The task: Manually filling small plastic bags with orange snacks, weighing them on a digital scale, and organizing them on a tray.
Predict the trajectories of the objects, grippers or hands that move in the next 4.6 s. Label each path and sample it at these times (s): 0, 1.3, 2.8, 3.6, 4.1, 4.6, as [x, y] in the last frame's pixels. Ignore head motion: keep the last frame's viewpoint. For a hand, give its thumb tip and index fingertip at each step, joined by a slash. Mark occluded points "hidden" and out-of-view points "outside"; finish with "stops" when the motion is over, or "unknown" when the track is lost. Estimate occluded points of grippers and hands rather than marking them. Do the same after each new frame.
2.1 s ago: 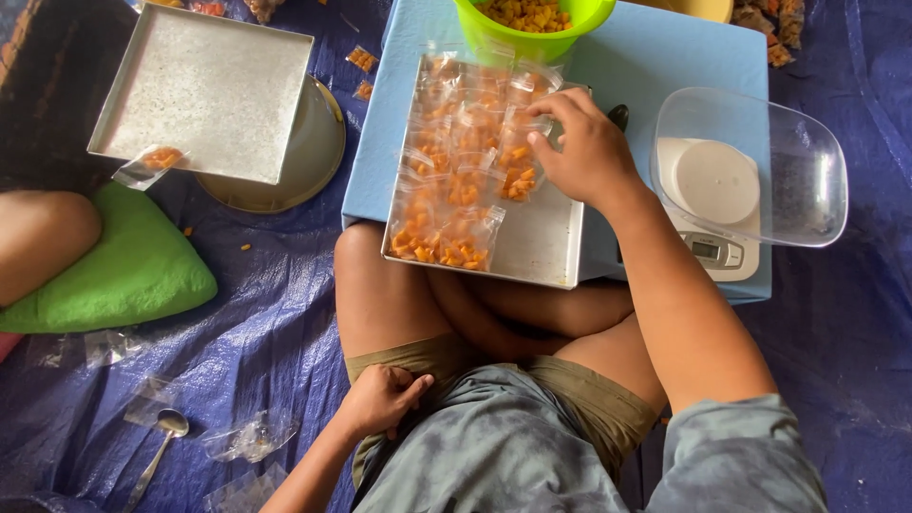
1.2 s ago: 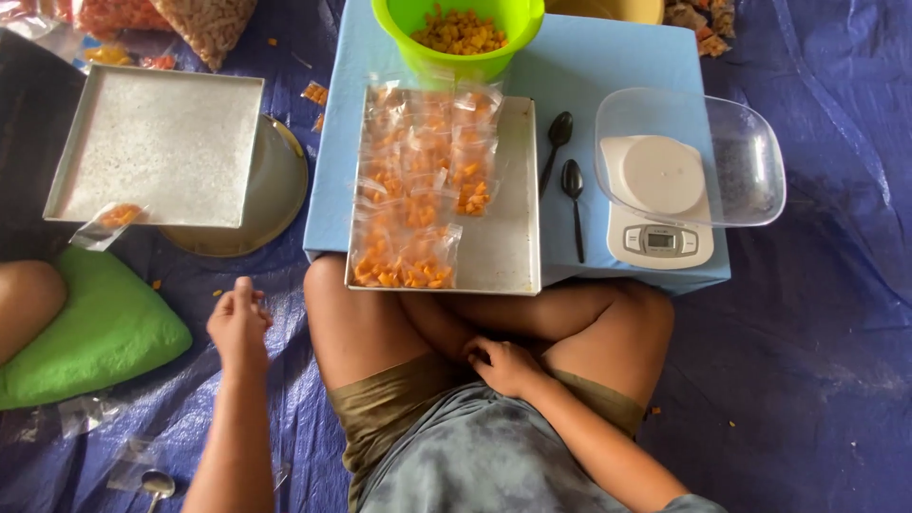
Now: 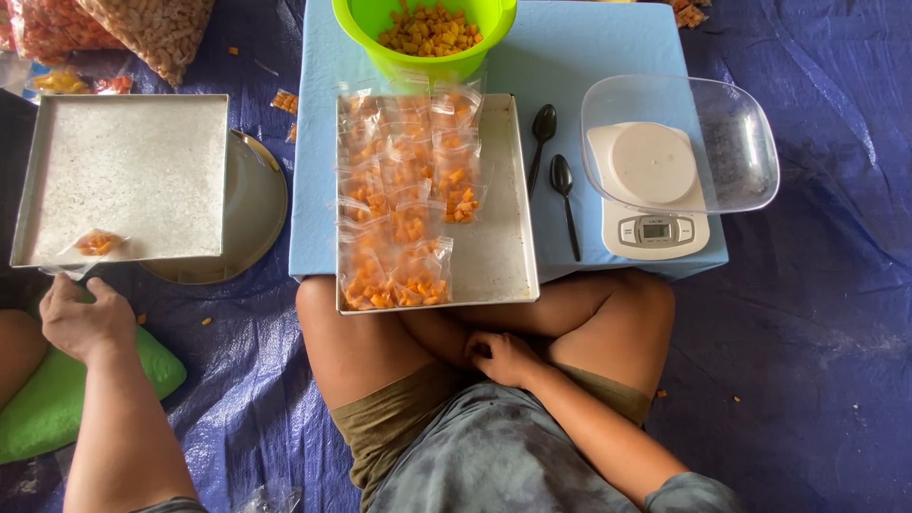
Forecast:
small clear bag of orange snacks: [90, 249] [116, 258] [584, 325] [669, 111] [684, 107] [684, 107]
left hand: [89, 284]/[66, 277] [86, 233]/[76, 246] [555, 314]/[549, 235] [535, 369]/[539, 352] [505, 374]/[501, 364] [502, 367]/[497, 359]
right hand: [477, 359]/[472, 356] [481, 357]/[476, 356] [565, 310]/[563, 302] [689, 107]/[684, 104] [754, 120]/[784, 88] [594, 288]/[596, 289]

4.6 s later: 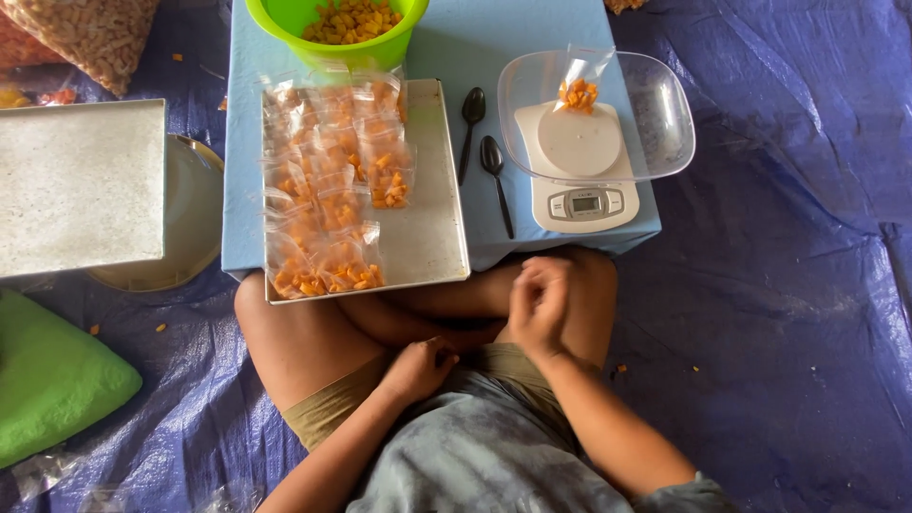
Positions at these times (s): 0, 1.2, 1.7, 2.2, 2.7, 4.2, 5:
small clear bag of orange snacks: [580, 87] [580, 87] [570, 83] [579, 85] [579, 84] [487, 64] [380, 23]
right hand: [522, 275]/[524, 275] [633, 213]/[628, 206] [590, 103]/[588, 98] [577, 109]/[597, 114] [575, 101]/[609, 94] [492, 83]/[481, 64] [374, 7]/[391, 2]

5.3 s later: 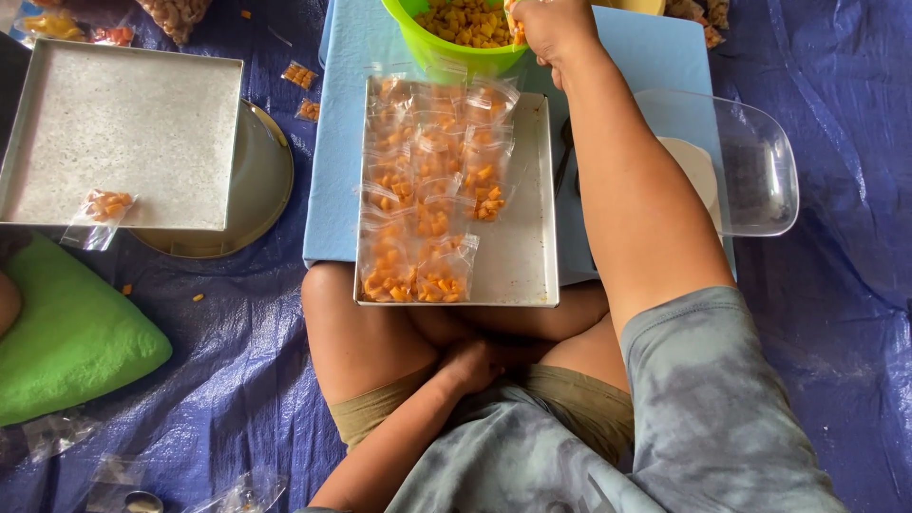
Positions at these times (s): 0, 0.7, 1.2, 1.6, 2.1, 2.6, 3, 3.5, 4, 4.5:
small clear bag of orange snacks: [514, 23] [515, 23] [522, 16] [517, 11] [524, 9] [523, 7] [520, 8] [528, 1] stops
right hand: [519, 11]/[524, 26] [515, 14]/[513, 18] [526, 25]/[518, 4] [523, 10]/[512, 7] [527, 26]/[514, 26] [531, 20]/[517, 30] [528, 19]/[515, 28] [536, 8]/[521, 4] [539, 1]/[518, 1] [529, 13]/[521, 20]

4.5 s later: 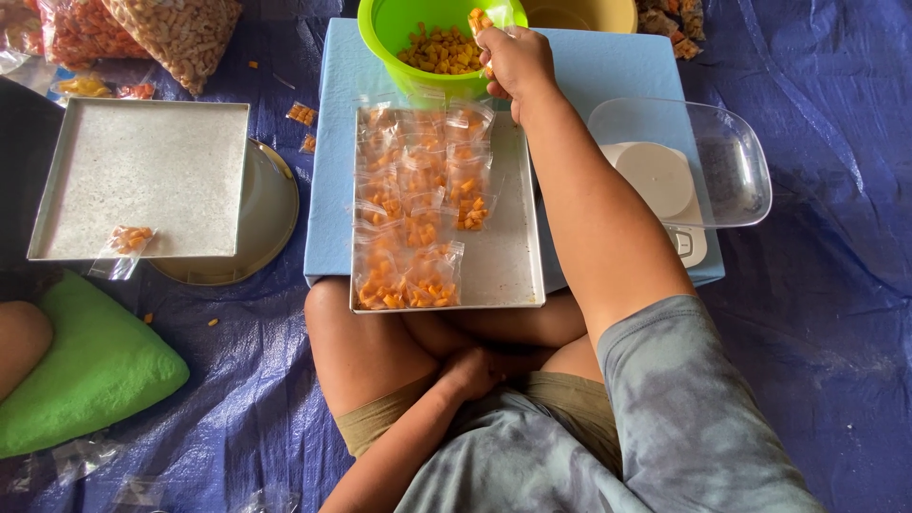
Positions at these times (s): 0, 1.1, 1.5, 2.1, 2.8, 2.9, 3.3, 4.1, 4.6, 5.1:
small clear bag of orange snacks: [482, 27] [491, 43] [509, 24] [637, 83] [649, 127] [652, 129] [665, 131] stops
left hand: [498, 378]/[492, 378] [498, 376]/[493, 377] [497, 376]/[496, 373] [495, 375]/[501, 369] [495, 378]/[501, 371] [498, 381]/[515, 371] [499, 381]/[504, 373] [497, 381]/[517, 367] [493, 372]/[482, 378] [478, 377]/[470, 372]
right hand: [487, 37]/[482, 43] [490, 38]/[498, 61] [492, 26]/[505, 26] [638, 72]/[637, 68] [672, 101]/[673, 107] [672, 101]/[672, 107] [694, 93]/[693, 87] [547, 342]/[547, 333] [514, 367]/[510, 355] [511, 362]/[503, 348]

